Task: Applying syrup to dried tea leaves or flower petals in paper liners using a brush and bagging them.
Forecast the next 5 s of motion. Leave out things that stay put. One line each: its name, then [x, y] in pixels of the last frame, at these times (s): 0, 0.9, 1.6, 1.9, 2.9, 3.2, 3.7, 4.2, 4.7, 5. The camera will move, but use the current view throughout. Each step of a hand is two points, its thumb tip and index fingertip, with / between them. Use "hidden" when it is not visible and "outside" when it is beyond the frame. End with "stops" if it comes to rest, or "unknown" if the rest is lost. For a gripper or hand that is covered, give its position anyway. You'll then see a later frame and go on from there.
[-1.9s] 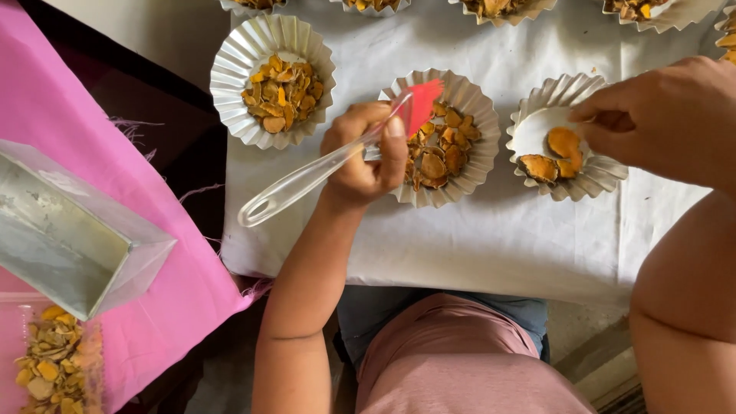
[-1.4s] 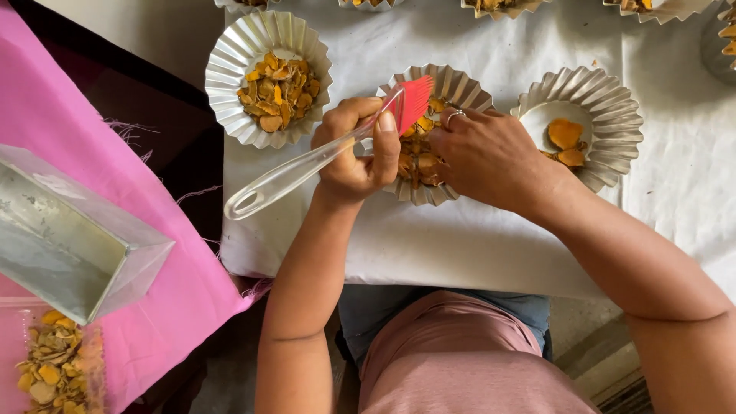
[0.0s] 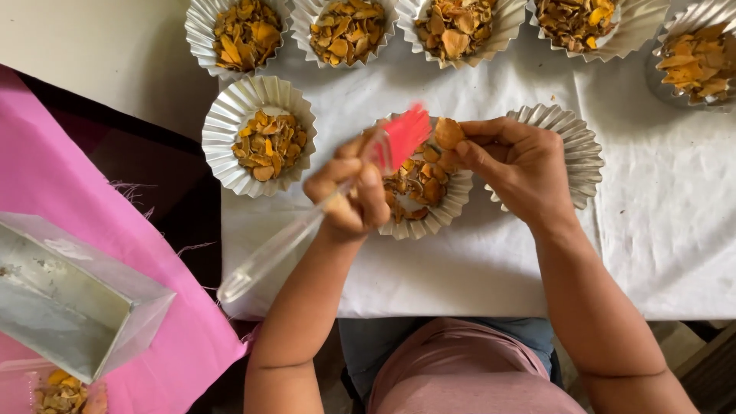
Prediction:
red silicone brush with clear handle: [331, 200] [319, 164] [336, 205] [359, 204] [322, 174] [331, 181] [317, 201] [302, 186] [304, 184] [307, 184]
broad dried orange slice: [447, 133] [550, 161] [550, 161] [550, 161] [550, 161] [550, 161] hidden hidden hidden hidden
pinch of dried orange slices: hidden hidden [440, 144] [440, 137] [527, 165] [527, 165] hidden hidden hidden hidden
pinch of dried orange slices: hidden hidden hidden hidden hidden [422, 164] [434, 163] [541, 141] hidden hidden
left hand: [381, 166]/[368, 163] [356, 140]/[343, 123] [384, 180]/[389, 146] [383, 170]/[388, 146] [372, 144]/[360, 127] [380, 151]/[370, 132] [370, 170]/[370, 152] [356, 156]/[370, 140] [358, 154]/[346, 138] [367, 155]/[355, 140]
right hand: [453, 151]/[459, 131] [393, 177]/[401, 154] [435, 145]/[435, 129] [442, 140]/[442, 121] [416, 184]/[418, 156] [423, 173]/[420, 154] [436, 165]/[426, 128] [531, 170]/[531, 138] [433, 176]/[433, 167] [440, 180]/[442, 174]

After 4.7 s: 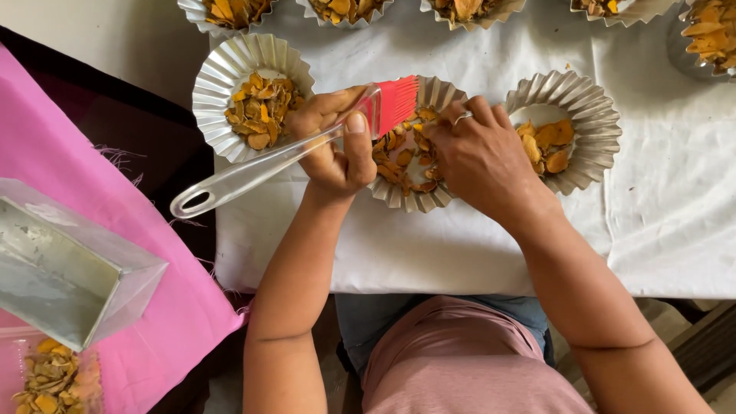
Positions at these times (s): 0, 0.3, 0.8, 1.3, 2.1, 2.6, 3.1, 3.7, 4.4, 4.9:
red silicone brush with clear handle: [301, 147] [304, 148] [312, 156] [307, 150] [310, 154] [279, 127] [292, 123] [298, 123] [297, 149] [299, 134]
pinch of dried orange slices: hidden [439, 146] [450, 123] [538, 137] hidden hidden hidden hidden hidden hidden
pinch of dried orange slices: hidden hidden hidden hidden hidden [443, 128] [531, 141] hidden hidden hidden
pinch of dried orange slices: hidden hidden hidden hidden hidden hidden hidden hidden [442, 114] [542, 143]
left hand: [359, 116]/[347, 97] [369, 118]/[357, 100] [382, 145]/[382, 116] [372, 118]/[375, 114] [370, 123]/[361, 106] [353, 114]/[343, 99] [355, 106]/[343, 87] [357, 100]/[348, 86] [357, 125]/[350, 107] [361, 114]/[349, 95]
right hand: [436, 146]/[436, 138] [444, 151]/[446, 145] [457, 121]/[459, 110] [551, 113]/[551, 104] [425, 174]/[434, 154] [457, 138]/[447, 110] [533, 155]/[535, 119] [415, 139]/[430, 131] [451, 109]/[448, 97] [533, 111]/[537, 109]

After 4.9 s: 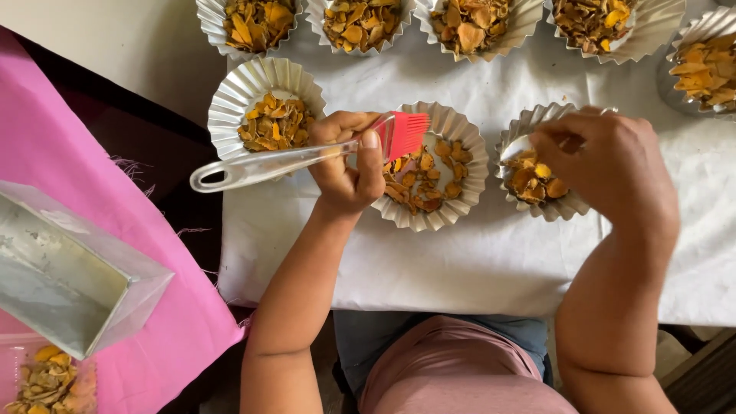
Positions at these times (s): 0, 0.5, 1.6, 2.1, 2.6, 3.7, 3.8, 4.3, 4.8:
red silicone brush with clear handle: [313, 154] [308, 153] [329, 166] [309, 154] [303, 152] [331, 130] [323, 127] [306, 135] [307, 156]
pinch of dried orange slices: hidden hidden [450, 124] [525, 123] hidden hidden hidden hidden hidden
left hand: [371, 138]/[361, 119] [360, 127]/[350, 113] [386, 142]/[376, 128] [366, 135]/[350, 119] [365, 133]/[352, 116] [379, 124]/[367, 98] [375, 123]/[362, 97] [360, 120]/[344, 92] [363, 139]/[343, 110]
right hand: [532, 140]/[536, 138] [407, 171]/[408, 156] [445, 132]/[445, 125] [524, 134]/[525, 119] [428, 156]/[433, 134] [472, 130]/[487, 126] [470, 126]/[485, 121] [403, 176]/[401, 156] [439, 152]/[434, 138]

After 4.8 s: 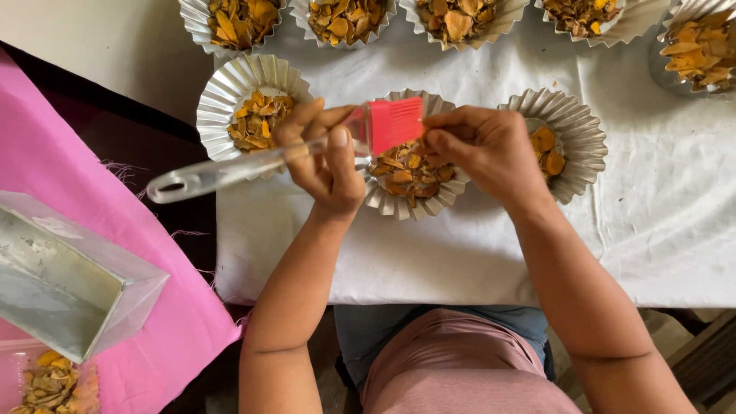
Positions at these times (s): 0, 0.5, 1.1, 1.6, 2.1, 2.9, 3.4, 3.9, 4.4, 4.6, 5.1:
red silicone brush with clear handle: [293, 153] [332, 151] [311, 145] [311, 148] [308, 165] [310, 168] [311, 170] [326, 172] [336, 146] [308, 145] [312, 147]
pinch of dried orange slices: [424, 132] [448, 126] hidden hidden hidden hidden hidden hidden hidden hidden hidden
pinch of dried orange slices: hidden hidden hidden [406, 150] [432, 132] [438, 132] [444, 127] [448, 122] [457, 114] [538, 113] hidden
left hand: [349, 133]/[328, 105] [385, 135]/[377, 117] [365, 123]/[351, 103] [368, 125]/[354, 105] [363, 142]/[347, 122] [371, 148]/[364, 132] [364, 150]/[349, 130] [389, 142]/[363, 127] [395, 133]/[380, 122] [378, 126]/[356, 114] [379, 126]/[358, 110]
right hand: [427, 144]/[422, 129] [461, 125]/[458, 91] [406, 172]/[405, 150] [414, 161]/[408, 144] [427, 145]/[424, 130] [435, 137]/[436, 131] [438, 131]/[439, 125] [440, 126]/[441, 118] [464, 114]/[464, 106] [530, 119]/[537, 110] [407, 189]/[413, 153]

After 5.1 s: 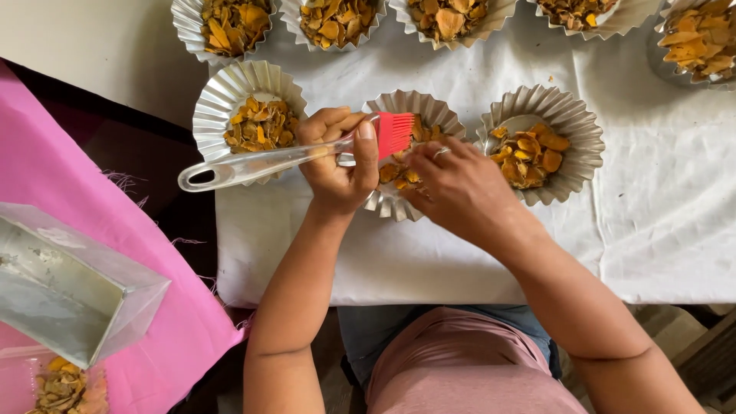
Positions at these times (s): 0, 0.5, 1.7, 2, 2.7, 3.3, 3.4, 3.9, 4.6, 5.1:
red silicone brush with clear handle: [302, 154] [293, 162] [303, 159] [301, 161] [309, 167] [292, 145] [291, 145] [291, 147] [308, 158] [309, 165]
pinch of dried orange slices: hidden hidden hidden [408, 154] [429, 120] [494, 130] [494, 130] [494, 130] hidden hidden
pinch of dried orange slices: hidden hidden hidden hidden hidden hidden hidden hidden [428, 126] [483, 89]
left hand: [368, 131]/[346, 116] [364, 135]/[341, 121] [369, 127]/[349, 114] [366, 128]/[345, 115] [372, 139]/[347, 129] [351, 119]/[327, 105] [352, 119]/[327, 105] [351, 116]/[327, 104] [359, 136]/[337, 126] [384, 143]/[367, 133]
right hand: [402, 191]/[406, 155] [422, 150]/[415, 139] [401, 180]/[402, 165] [409, 158]/[408, 153] [427, 119]/[421, 106] [501, 118]/[504, 107] [466, 134]/[469, 111] [407, 165]/[408, 157] [426, 124]/[426, 118] [490, 96]/[491, 91]

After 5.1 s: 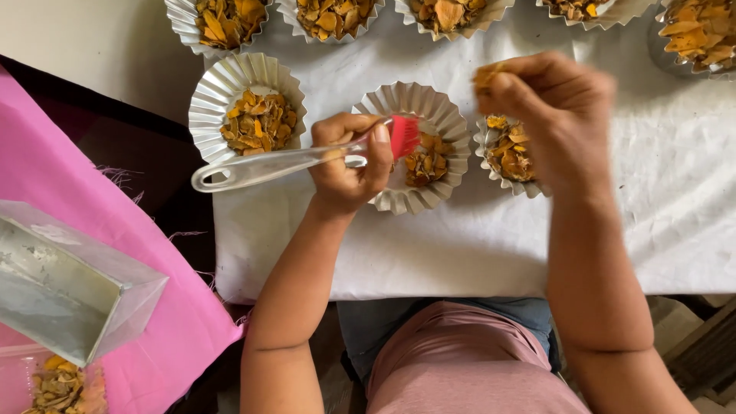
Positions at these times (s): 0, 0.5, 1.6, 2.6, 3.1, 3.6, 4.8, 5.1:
red silicone brush with clear handle: [311, 156] [301, 157] [287, 166] [288, 143] [275, 152] [276, 150] [284, 166] [294, 135]
pinch of dried orange slices: [486, 78] [536, 125] hidden hidden hidden hidden hidden hidden
pinch of dried orange slices: hidden hidden [426, 119] [520, 130] hidden hidden hidden hidden
pinch of dried orange slices: hidden hidden hidden hidden hidden [408, 138] [430, 120] [450, 111]
left hand: [385, 134]/[369, 125] [371, 127]/[350, 115] [344, 135]/[319, 122] [356, 119]/[341, 107] [348, 115]/[325, 107] [347, 114]/[323, 104] [354, 132]/[331, 122] [369, 121]/[352, 114]
right hand: [493, 85]/[494, 81] [501, 108]/[496, 102] [431, 125]/[430, 115] [520, 115]/[523, 109] [383, 180]/[386, 164] [410, 165]/[412, 160] [434, 121]/[432, 105] [451, 113]/[447, 96]

